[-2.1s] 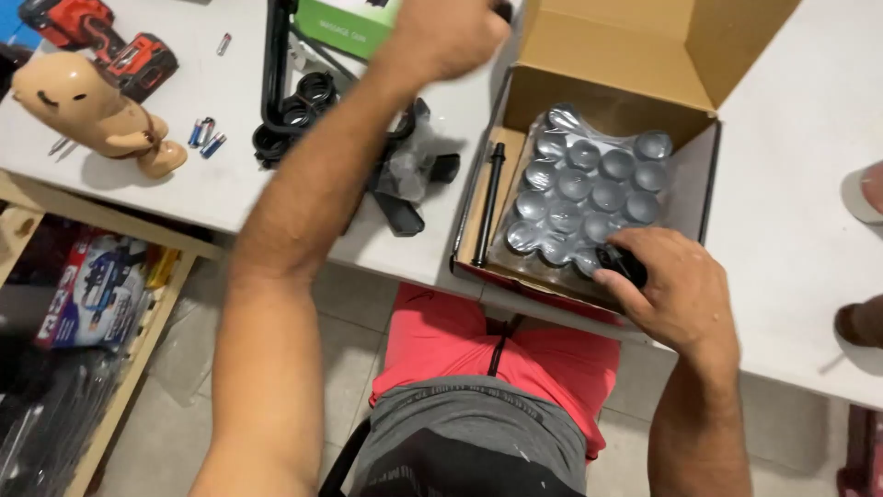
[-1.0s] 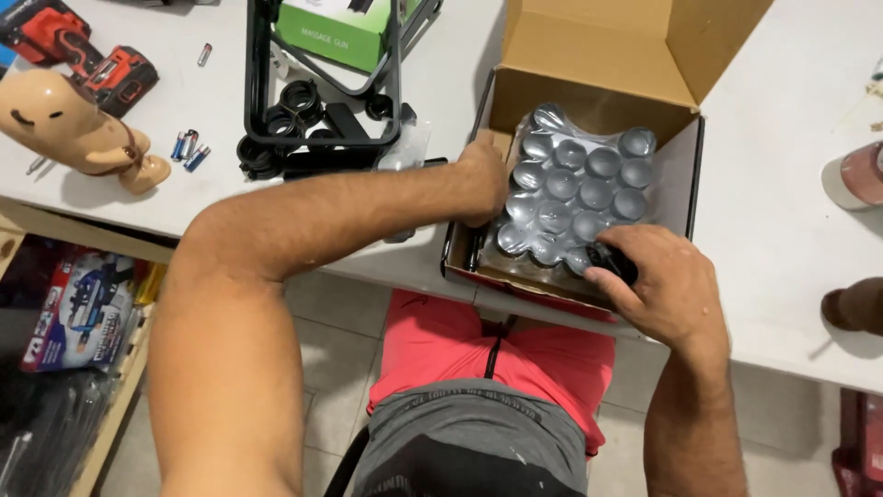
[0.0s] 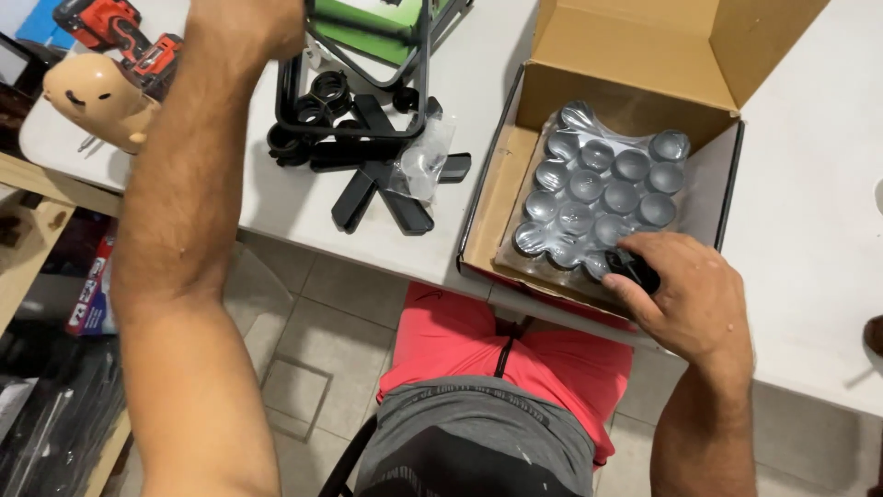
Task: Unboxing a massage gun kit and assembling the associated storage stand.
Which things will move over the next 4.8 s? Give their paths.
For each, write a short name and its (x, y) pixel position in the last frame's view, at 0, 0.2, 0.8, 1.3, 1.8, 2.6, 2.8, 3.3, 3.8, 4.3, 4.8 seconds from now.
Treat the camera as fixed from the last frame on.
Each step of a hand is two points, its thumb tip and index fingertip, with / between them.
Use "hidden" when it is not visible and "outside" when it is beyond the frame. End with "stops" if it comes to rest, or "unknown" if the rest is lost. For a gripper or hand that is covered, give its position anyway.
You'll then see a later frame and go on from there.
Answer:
black plastic rod: (392, 131) (343, 92) (360, 115) stops
shrink-wrapped pack of black-lidded jars: (596, 193) (596, 193) (596, 193) (599, 214) (594, 204) (682, 187) (733, 248) (651, 449) (595, 495) (574, 325) (612, 203)
right hand: (608, 277)/(622, 246) (606, 278)/(621, 246) (605, 287)/(624, 244) (617, 304)/(628, 194) (629, 282)/(653, 186) (680, 265)/(783, 281) (727, 388)/(868, 429) outside outside (565, 419)/(618, 391) (688, 276)/(703, 228)

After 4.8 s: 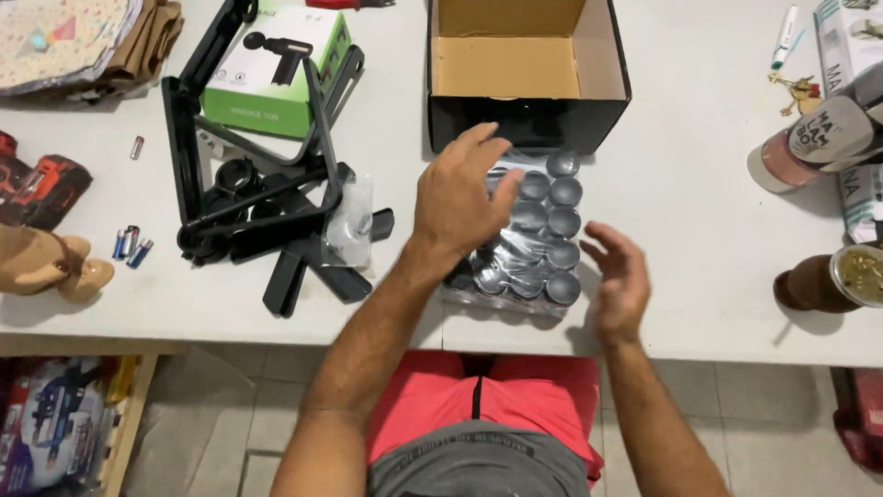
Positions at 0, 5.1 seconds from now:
mate cup with metal straw: (832, 282) (704, 243)
right hand: (604, 281)/(607, 231) (691, 257)/(704, 243)

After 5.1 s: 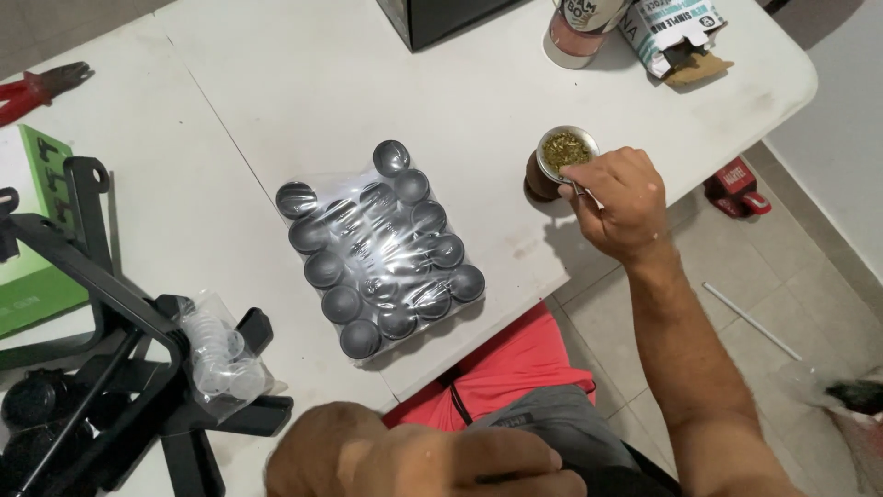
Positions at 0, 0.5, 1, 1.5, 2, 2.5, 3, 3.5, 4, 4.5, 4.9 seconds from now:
mate cup with metal straw: (560, 160) (565, 156) (560, 161) (551, 166) (548, 162) (544, 147) stops
sticker-covered steel thermos: (585, 25) (585, 25) (585, 25) outside outside (700, 115) (704, 133) (701, 136) (703, 139) (694, 158) (704, 131)
right hand: (559, 192)/(561, 171) (561, 178)/(563, 174) (553, 193)/(558, 159) outside outside/(721, 23) (743, 29)/(774, 87) (700, 71)/(781, 104) (693, 80)/(771, 105) (692, 74)/(768, 105) (707, 85)/(729, 123) (758, 34)/(789, 100)

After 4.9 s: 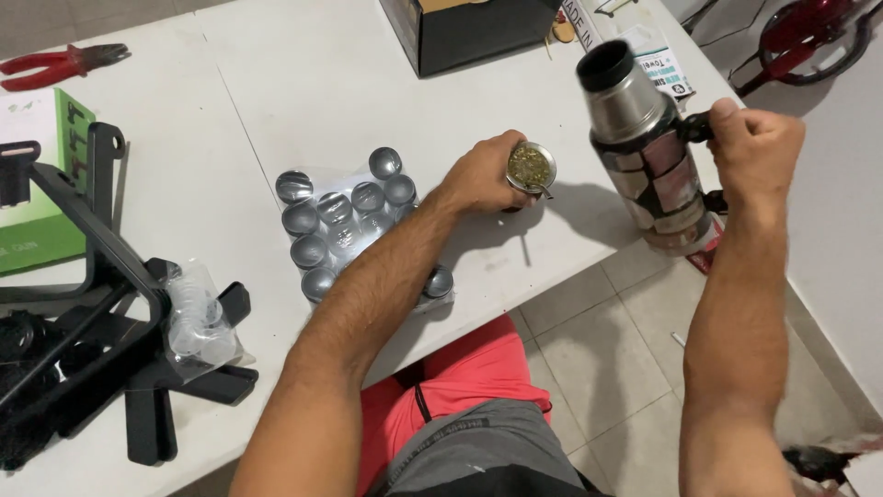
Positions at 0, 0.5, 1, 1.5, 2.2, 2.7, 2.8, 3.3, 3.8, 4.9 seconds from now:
mate cup with metal straw: (528, 170) (528, 174) (528, 174) (528, 174) (531, 249) (516, 318) (517, 316) (515, 317) (524, 311) (622, 149)
sticker-covered steel thermos: (646, 155) (644, 60) (600, 89) stops
left hand: (530, 204)/(527, 155) (528, 208)/(525, 160) (525, 211)/(529, 155) (460, 175)/(483, 127) (458, 165)/(476, 136) (460, 169)/(478, 138) stops
right hand: (715, 99)/(741, 158) (744, 41)/(705, 68) (607, 142)/(655, 99) (511, 206)/(554, 123) (508, 313)/(575, 178) (512, 390)/(560, 252) (528, 379)/(563, 252) (551, 328)/(573, 256) (565, 322)/(579, 256) (609, 168)/(666, 110)

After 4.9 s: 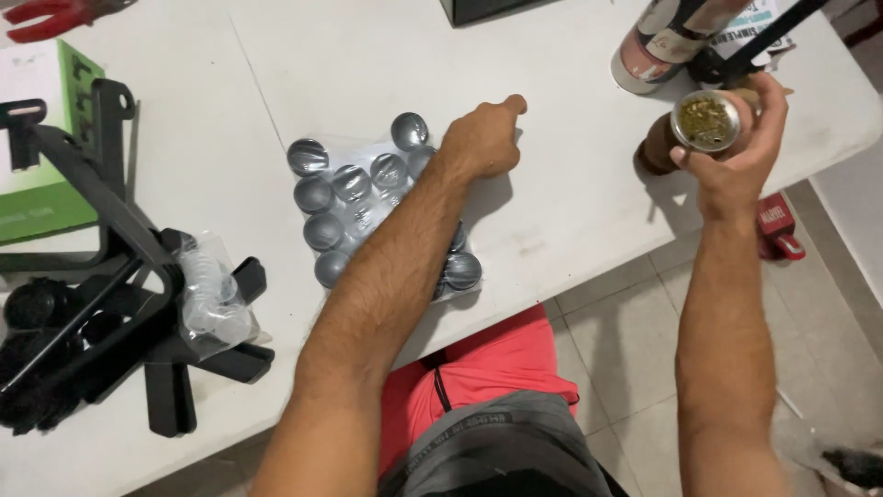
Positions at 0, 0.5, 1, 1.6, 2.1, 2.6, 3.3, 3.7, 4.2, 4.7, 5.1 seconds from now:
shrink-wrapped pack of black-lidded jars: (378, 211) (378, 211) (378, 211) (388, 232) (376, 235) (377, 234) (394, 222) (397, 222) (391, 224) (389, 223) (400, 226)
mate cup with metal straw: (694, 130) hidden hidden hidden hidden hidden (676, 133) stops
left hand: (498, 145)/(518, 113) (519, 119)/(540, 101) (481, 95)/(477, 80) (298, 160)/(305, 129) (292, 161)/(304, 136) (295, 161)/(304, 143) (304, 162)/(312, 157) (325, 168)/(309, 154) (310, 166)/(292, 154) (317, 168)/(324, 153) (318, 169)/(328, 164)

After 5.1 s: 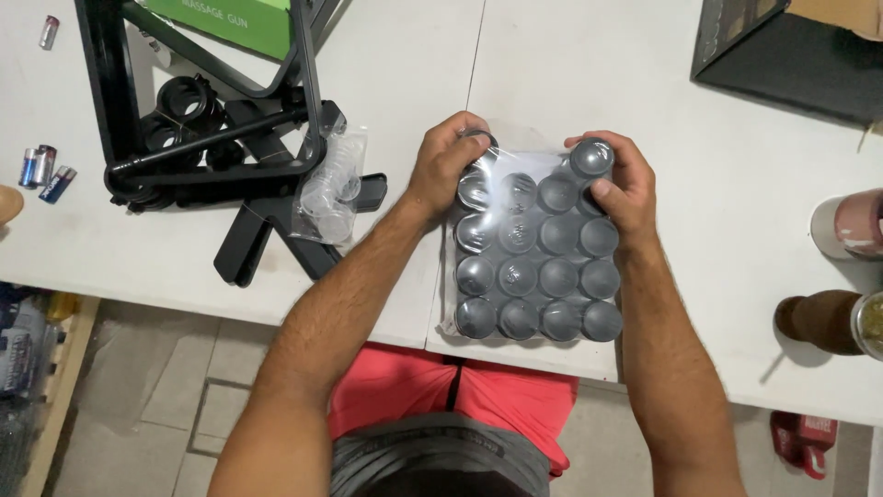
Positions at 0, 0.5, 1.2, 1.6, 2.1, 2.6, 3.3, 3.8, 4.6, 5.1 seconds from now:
left hand: (489, 143)/(495, 142) (489, 149)/(505, 147) (497, 155)/(497, 127) (491, 157)/(494, 113) (494, 159)/(485, 128) (487, 170)/(470, 122) (489, 170)/(472, 157) (487, 173)/(465, 150) (474, 164)/(467, 126) (452, 174)/(495, 141)
right hand: (593, 186)/(586, 135) (595, 179)/(586, 152) (589, 188)/(592, 129) (570, 161)/(572, 123) (463, 132)/(468, 139) (487, 121)/(481, 129) (493, 149)/(479, 136) (483, 133)/(470, 132) (460, 158)/(453, 123) (438, 328)/(456, 308)

